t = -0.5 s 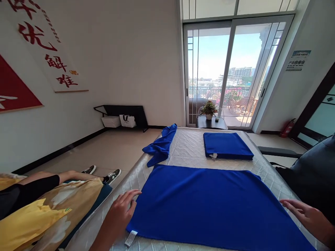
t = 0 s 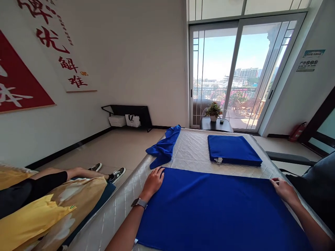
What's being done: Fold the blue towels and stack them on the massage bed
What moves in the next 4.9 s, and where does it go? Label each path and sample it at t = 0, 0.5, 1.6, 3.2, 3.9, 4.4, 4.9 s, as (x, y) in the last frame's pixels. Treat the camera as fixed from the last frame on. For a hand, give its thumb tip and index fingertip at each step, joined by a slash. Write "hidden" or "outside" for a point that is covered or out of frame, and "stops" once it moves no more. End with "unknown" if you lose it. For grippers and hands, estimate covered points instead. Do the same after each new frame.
left hand: (164, 173)/(165, 168) (167, 172)/(168, 166) (171, 177)/(171, 168) unknown
right hand: (270, 180)/(270, 182) (261, 186)/(260, 178) (195, 186)/(196, 176) (253, 192)/(253, 182) (198, 186)/(200, 176) (269, 195)/(270, 186) (205, 185)/(207, 175)

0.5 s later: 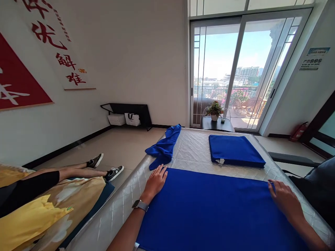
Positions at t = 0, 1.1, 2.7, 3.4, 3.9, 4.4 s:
right hand: (264, 188)/(263, 180) (197, 189)/(197, 178) (256, 195)/(255, 184) (199, 188)/(201, 177) (272, 198)/(273, 188) (207, 187)/(208, 176)

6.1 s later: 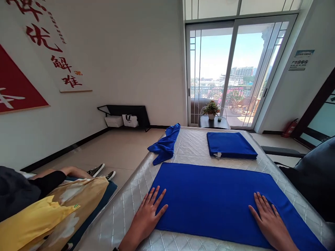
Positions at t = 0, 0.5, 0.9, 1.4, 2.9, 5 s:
blue towel with white tag: (215, 198) (215, 198) (215, 198) (215, 198) (215, 198) (249, 209)
left hand: (166, 207)/(165, 189) (165, 207)/(165, 190) (165, 207)/(165, 190) (165, 207)/(165, 190) (170, 170)/(169, 162) outside/(329, 237)
right hand: (252, 214)/(252, 196) (257, 212)/(256, 194) (223, 198)/(224, 183) (259, 189)/(259, 177) (261, 181)/(265, 173) (282, 166)/(278, 167)

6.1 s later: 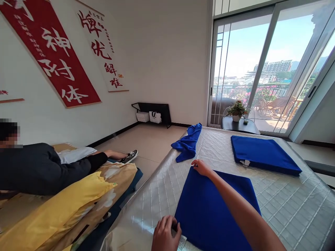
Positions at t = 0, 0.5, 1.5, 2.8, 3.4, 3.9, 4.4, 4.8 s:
blue towel with white tag: (216, 208) (220, 209) outside (241, 210) (265, 220) outside (277, 175) (249, 199)
left hand: (176, 222)/(178, 226) (171, 210)/(174, 205) (233, 170)/(223, 166) (192, 216)/(198, 216) (201, 203)/(206, 198) (216, 158)/(212, 156) (212, 161)/(210, 157) (210, 206)/(209, 208)
right hand: (195, 167)/(191, 166) (209, 155)/(207, 155) outside outside outside outside outside outside/(290, 248)

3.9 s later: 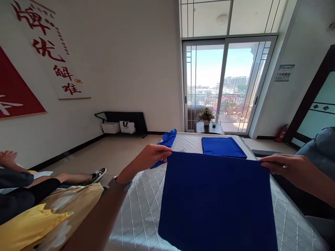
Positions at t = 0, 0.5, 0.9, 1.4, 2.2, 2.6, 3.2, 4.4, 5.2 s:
blue towel with white tag: (216, 204) (209, 157) (205, 183) (205, 190) stops
left hand: (172, 153)/(173, 153) (173, 158)/(174, 155) (178, 198)/(178, 202) (171, 206)/(174, 208) (224, 213)/(225, 197) (189, 215)/(183, 198) (220, 194)/(217, 182) (197, 187)/(191, 178) (184, 170)/(180, 164)
right hand: (265, 168)/(259, 162) (250, 170)/(245, 165) (239, 212)/(235, 213) (244, 227)/(237, 226) (223, 215)/(223, 200) (221, 215)/(227, 199) (222, 194)/(225, 183) (217, 175)/(220, 168) (217, 175)/(220, 168)

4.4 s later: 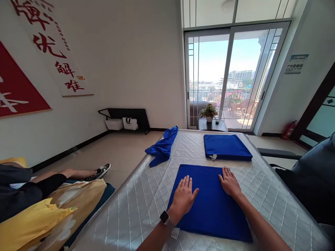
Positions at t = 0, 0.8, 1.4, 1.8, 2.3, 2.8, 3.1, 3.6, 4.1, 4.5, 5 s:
left hand: (198, 189)/(192, 179) (185, 170)/(181, 163) (216, 179)/(212, 170) (188, 174)/(183, 166) (221, 175)/(217, 168) (194, 171)/(189, 165) (192, 172)/(186, 165) (193, 170)/(187, 164) (218, 181)/(213, 171) (190, 175)/(184, 167) (196, 169)/(189, 164)

